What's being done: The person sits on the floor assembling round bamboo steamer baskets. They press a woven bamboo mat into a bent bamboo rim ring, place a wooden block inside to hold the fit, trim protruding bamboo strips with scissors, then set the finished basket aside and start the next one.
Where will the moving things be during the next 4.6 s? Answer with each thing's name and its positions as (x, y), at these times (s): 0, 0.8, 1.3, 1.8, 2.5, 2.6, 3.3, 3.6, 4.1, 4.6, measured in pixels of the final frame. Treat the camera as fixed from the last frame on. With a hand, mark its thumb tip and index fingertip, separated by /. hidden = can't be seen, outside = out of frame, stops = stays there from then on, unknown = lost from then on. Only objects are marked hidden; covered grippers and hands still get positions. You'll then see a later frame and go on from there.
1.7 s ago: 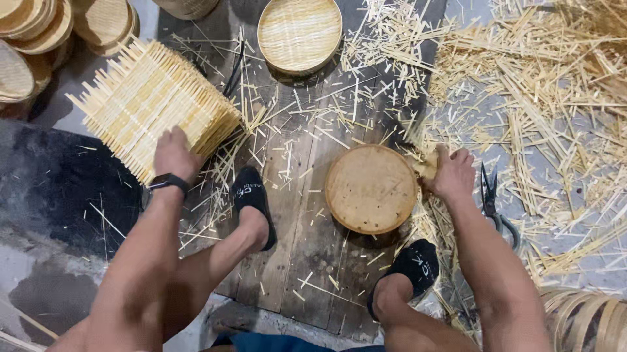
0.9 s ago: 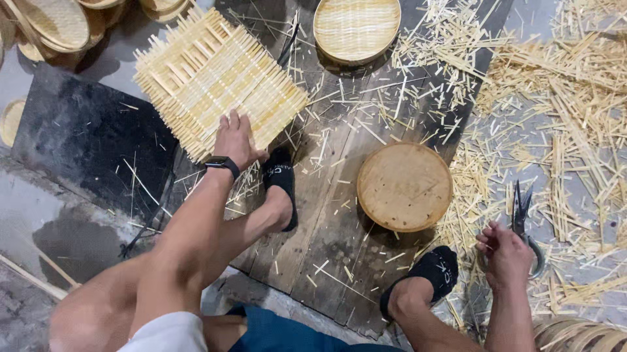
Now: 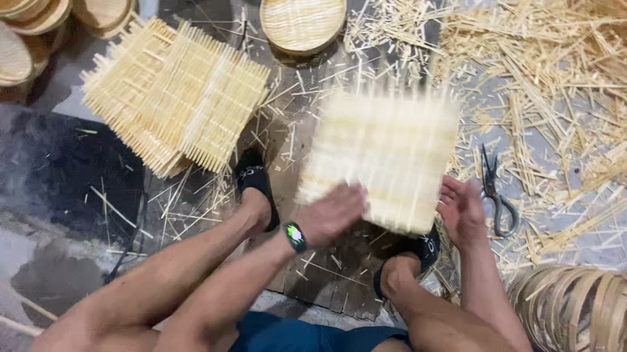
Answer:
woven bamboo mat: (380, 159) (374, 178) (381, 176) stops
bamboo rim ring: hidden hidden outside outside (493, 224) (466, 186) (399, 197) (384, 185) (375, 244) (400, 234)
left hand: (343, 207)/(365, 192) (322, 168)/(314, 159) (276, 144)/(268, 133) (300, 135)/(288, 117) (403, 142)/(422, 170) (367, 127)/(385, 156) (360, 120)/(340, 144) (326, 113)/(322, 140) (375, 112)/(372, 176) (362, 125)/(390, 163)
right hand: (458, 182)/(443, 182) (410, 190)/(418, 188) outside outside (597, 195)/(596, 173) (620, 181)/(585, 163) (492, 140)/(484, 175) (475, 159)/(464, 137) (386, 186)/(380, 178) (395, 175)/(405, 152)

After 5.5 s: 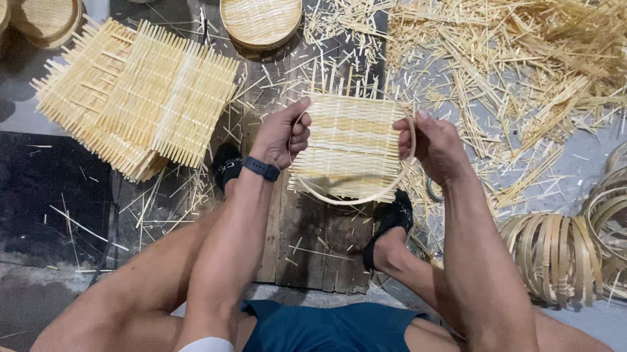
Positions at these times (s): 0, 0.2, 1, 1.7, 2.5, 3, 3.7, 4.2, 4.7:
woven bamboo mat: (348, 147) (348, 147) (348, 147) (348, 147) (348, 147) (358, 146) (349, 160) (371, 125) (338, 150)
round wooden mold with block base: hidden hidden hidden hidden hidden hidden hidden (372, 137) (336, 150)
bamboo rim ring: (351, 147) (346, 141) (344, 153) (351, 151) (347, 156) (355, 155) (348, 162) (369, 127) (336, 151)
dark metal scissors: (433, 181) (433, 181) (433, 181) (433, 181) (433, 181) (433, 181) (433, 181) (433, 181) (443, 161)
left hand: (306, 100)/(304, 120) (297, 114)/(300, 117) (303, 150)/(298, 144) (308, 154)/(304, 146) (306, 157)/(302, 150) (349, 117)/(350, 113) (345, 119)/(344, 121) (357, 132)/(353, 121) (328, 183)/(316, 153)
right hand: (417, 116)/(403, 132) (400, 138)/(399, 135) (387, 149)/(392, 144) (395, 144)/(397, 145) (390, 151)/(392, 150) (327, 202)/(327, 165) (362, 123)/(358, 125) (496, 150)/(500, 150) (434, 187)/(453, 172)

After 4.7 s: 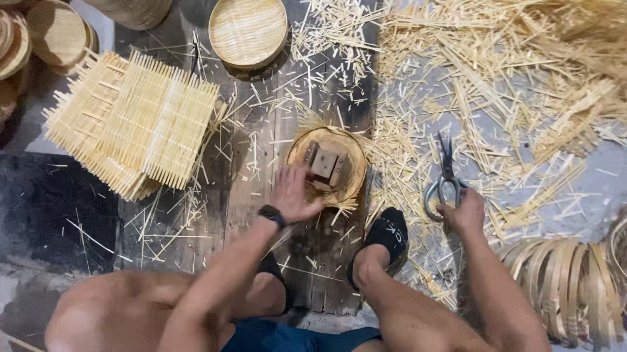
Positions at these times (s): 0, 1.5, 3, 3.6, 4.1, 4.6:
woven bamboo mat: (327, 168) (339, 171) (343, 172) (342, 180) stops
round wooden mold with block base: (327, 166) (340, 172) (344, 175) (343, 183) stops
bamboo rim ring: (327, 168) (340, 172) (343, 173) (342, 181) stops
dark metal scissors: (448, 176) (400, 183) (404, 170) (391, 163) stops
left hand: (319, 200)/(306, 170) (364, 190)/(341, 146) (366, 194)/(356, 152) (349, 216)/(365, 179) (360, 202)/(356, 160) (359, 196)/(357, 169)
right hand: (438, 203)/(460, 187) (405, 194)/(421, 192) (412, 182)/(423, 177) (408, 177)/(419, 169) (411, 175)/(420, 175) (411, 182)/(421, 176)

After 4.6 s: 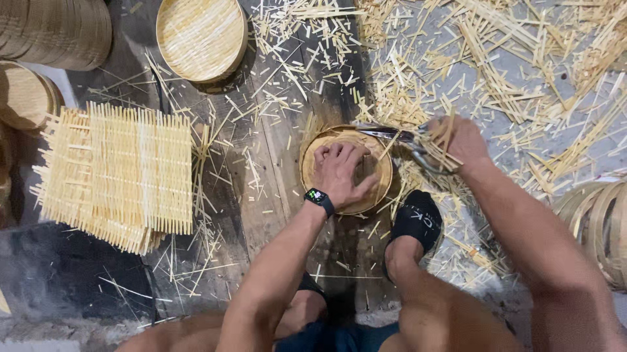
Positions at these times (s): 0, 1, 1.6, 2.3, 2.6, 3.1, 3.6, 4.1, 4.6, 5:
woven bamboo mat: (346, 170) (341, 172) (343, 174) (342, 178) (346, 182) (350, 182) (349, 178) (345, 156) (339, 141) (354, 135)
round wooden mold with block base: (348, 171) (342, 172) (343, 175) (343, 178) (346, 184) (350, 184) (349, 179) (345, 155) (356, 155) (367, 144)
bamboo rim ring: (346, 170) (341, 172) (343, 174) (342, 178) (346, 182) (350, 182) (349, 178) (345, 156) (339, 141) (354, 135)
dark metal scissors: (404, 138) (395, 138) (396, 139) (467, 117) (462, 128) stops
left hand: (374, 181)/(365, 151) (365, 162)/(330, 140) (365, 186)/(361, 150) (348, 163)/(348, 144) (341, 137)/(337, 135) (332, 134)/(327, 129) (309, 168)/(303, 167) (331, 191)/(336, 187) (317, 177)/(310, 161) (325, 152)/(325, 138)
right hand: (429, 145)/(439, 136) (411, 151)/(426, 133) (417, 146)/(429, 135) (454, 140)/(480, 131) (413, 170)/(424, 155) (386, 173)/(393, 172) (387, 184)/(388, 185) (383, 179)/(384, 182) (350, 198)/(383, 124) (348, 166)/(388, 134)

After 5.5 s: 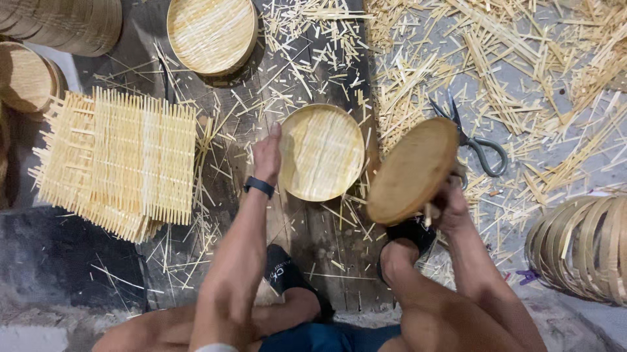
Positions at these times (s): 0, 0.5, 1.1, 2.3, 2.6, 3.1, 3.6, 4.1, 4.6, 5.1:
woven bamboo mat: (319, 153) (312, 146) (203, 13) (207, 13) (207, 15) stops
woven bamboo mat: (144, 156) (144, 156) (144, 156) (144, 156) (144, 156) (144, 156) (138, 143) (338, 155) (346, 165) (347, 171)
round wooden mold with block base: (413, 171) (426, 182) (438, 205) (433, 207) (430, 208) (377, 170) (351, 151) hidden hidden hidden
bamboo rim ring: (319, 153) (312, 146) (203, 13) (207, 13) (207, 15) stops
left hand: (276, 122)/(281, 148) (347, 178)/(346, 159) (226, 66)/(234, 51) (229, 72)/(235, 55) (235, 73)/(236, 56) (334, 142)/(339, 144) (193, 148)/(163, 126) (346, 219)/(355, 196) (295, 169)/(291, 167) (279, 167)/(261, 155)
right hand: (445, 179)/(424, 163) (459, 202)/(436, 164) (465, 208)/(449, 190) (464, 205)/(447, 191) (460, 205)/(446, 190) (421, 160)/(400, 152) (415, 152)/(414, 151) (394, 161)/(397, 152) (392, 170)/(397, 160) outside

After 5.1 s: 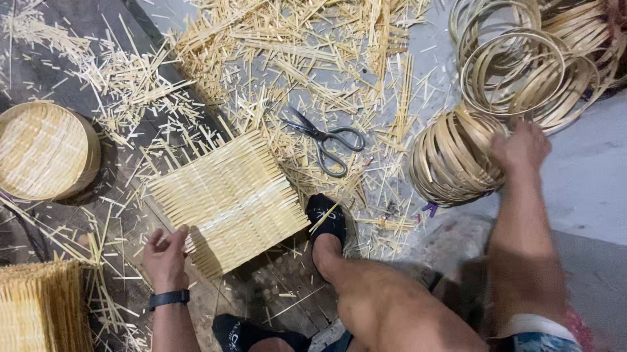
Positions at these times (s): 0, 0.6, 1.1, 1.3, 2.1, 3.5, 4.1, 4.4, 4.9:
bamboo rim ring: (512, 74) (526, 43) (277, 182) (282, 240) (167, 171) (198, 193) (195, 191) (211, 176) (235, 181)
left hand: (184, 232)/(162, 231) (170, 210)/(145, 206) (236, 176)/(242, 153) (170, 203)/(223, 187) (63, 217)/(103, 213) (111, 224)/(135, 236) (112, 212)/(133, 227) (150, 207)/(153, 207) (197, 208)/(189, 208)
right hand: (495, 135)/(511, 124) (502, 71)/(499, 69) (257, 160)/(251, 124) (209, 213)/(200, 196) (234, 104)/(224, 125) (253, 119)/(243, 143) (245, 140)/(238, 161) (257, 146)/(257, 138) (272, 157)/(273, 148)

